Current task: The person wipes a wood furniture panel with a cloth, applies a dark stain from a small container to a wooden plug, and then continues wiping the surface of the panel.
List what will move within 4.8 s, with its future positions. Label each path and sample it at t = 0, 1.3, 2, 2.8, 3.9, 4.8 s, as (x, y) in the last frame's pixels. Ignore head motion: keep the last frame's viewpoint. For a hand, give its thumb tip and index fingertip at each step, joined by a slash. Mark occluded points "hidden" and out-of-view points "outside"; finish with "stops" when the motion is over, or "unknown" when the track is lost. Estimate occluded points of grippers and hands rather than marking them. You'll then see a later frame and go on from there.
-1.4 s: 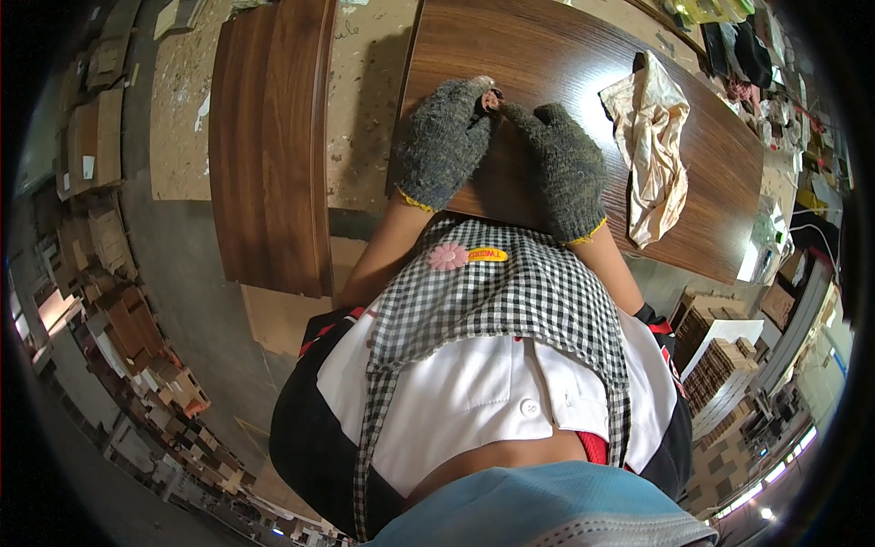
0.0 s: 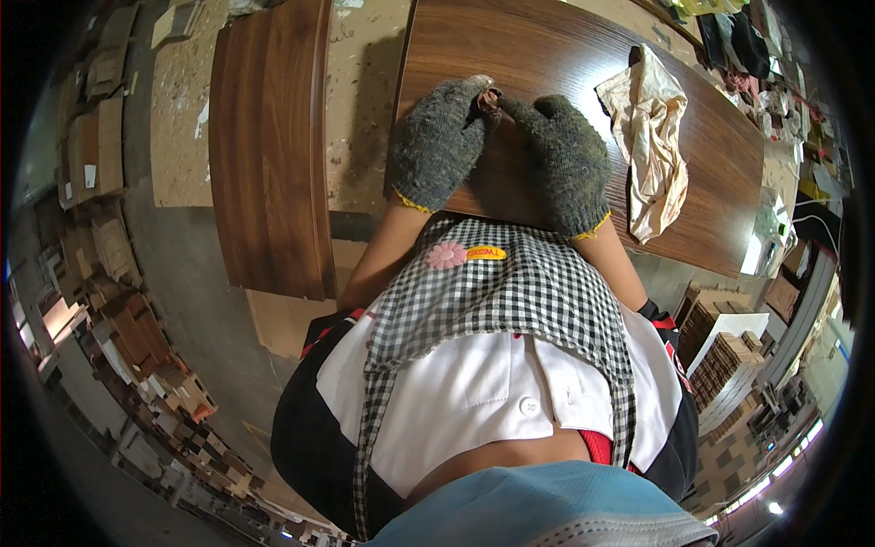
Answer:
small round container of brown stain: (488, 98) (484, 96) (469, 91) (461, 107) (451, 106) (435, 99)
thin metal scraper blade: (500, 100) (498, 102) (496, 78) outside (460, 5) (459, 91)
left hand: (475, 114)/(483, 82) (480, 112)/(473, 80) (474, 108)/(455, 75) (464, 121)/(439, 90) (457, 121)/(428, 88) (443, 116)/(412, 82)
right hand: (529, 134)/(502, 98) (532, 136)/(509, 100) (534, 109)/(518, 80) outside (479, 14)/(466, 9) (496, 107)/(486, 101)

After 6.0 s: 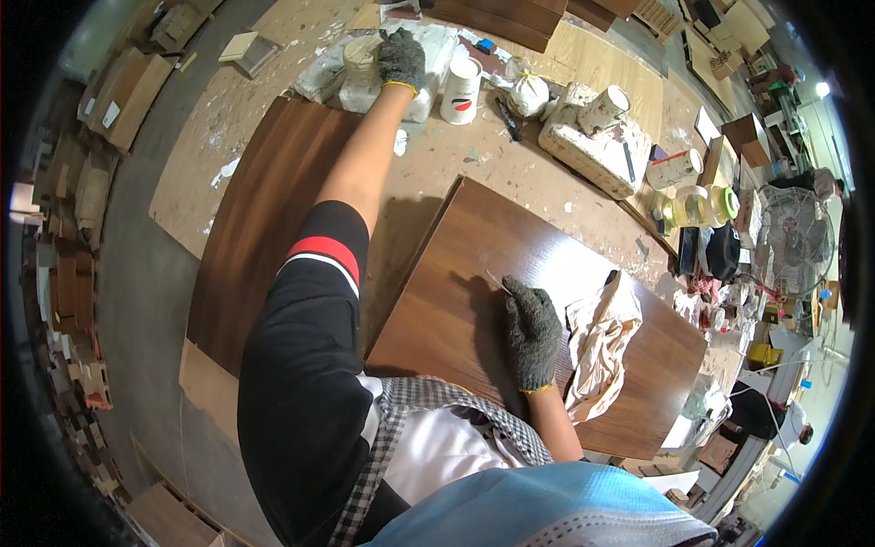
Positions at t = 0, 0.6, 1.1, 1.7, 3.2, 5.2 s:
cream wiping cloth: (603, 342) (603, 342) (603, 342) hidden (481, 286) (552, 263)
thin metal scraper blade: (498, 280) (481, 282) (493, 276) hidden (393, 60) (393, 60)
beige plastic tub: (361, 59) (358, 55) (395, 49) stops
left hand: (416, 49)/(410, 40) (376, 52)/(350, 28) (412, 47)/(379, 16) (310, 337)/(303, 324) (415, 297)/(396, 258) (412, 293)/(399, 259)
right hand: (511, 307)/(508, 285) (499, 306)/(495, 284) (512, 302)/(509, 282) (414, 37)/(414, 29) (467, 220)/(480, 212) (580, 230)/(580, 209)

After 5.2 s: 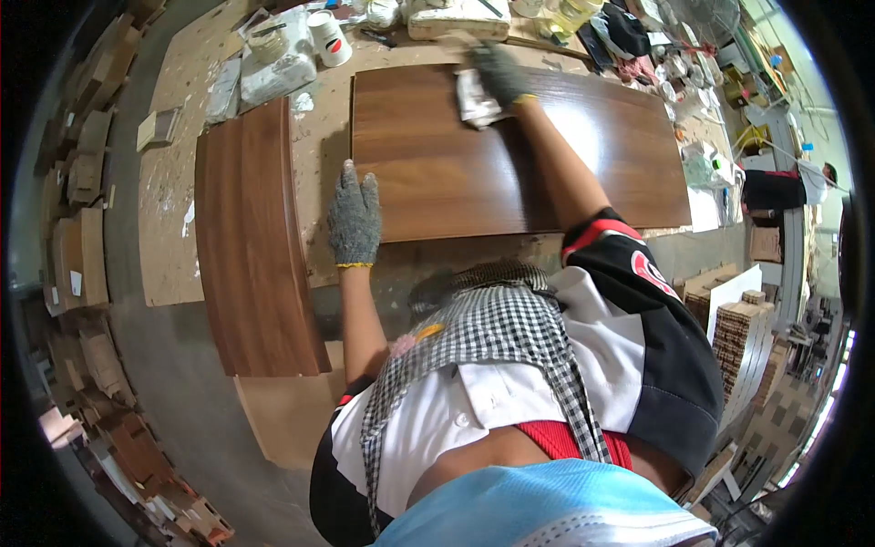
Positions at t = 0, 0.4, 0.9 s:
cream wiping cloth: (477, 96) (507, 132) (686, 218)
left hand: (374, 177)/(351, 163) (352, 183)/(343, 164) (371, 163)/(352, 149)
right hand: (490, 68)/(479, 53) (500, 81)/(479, 69) (714, 210)/(708, 213)

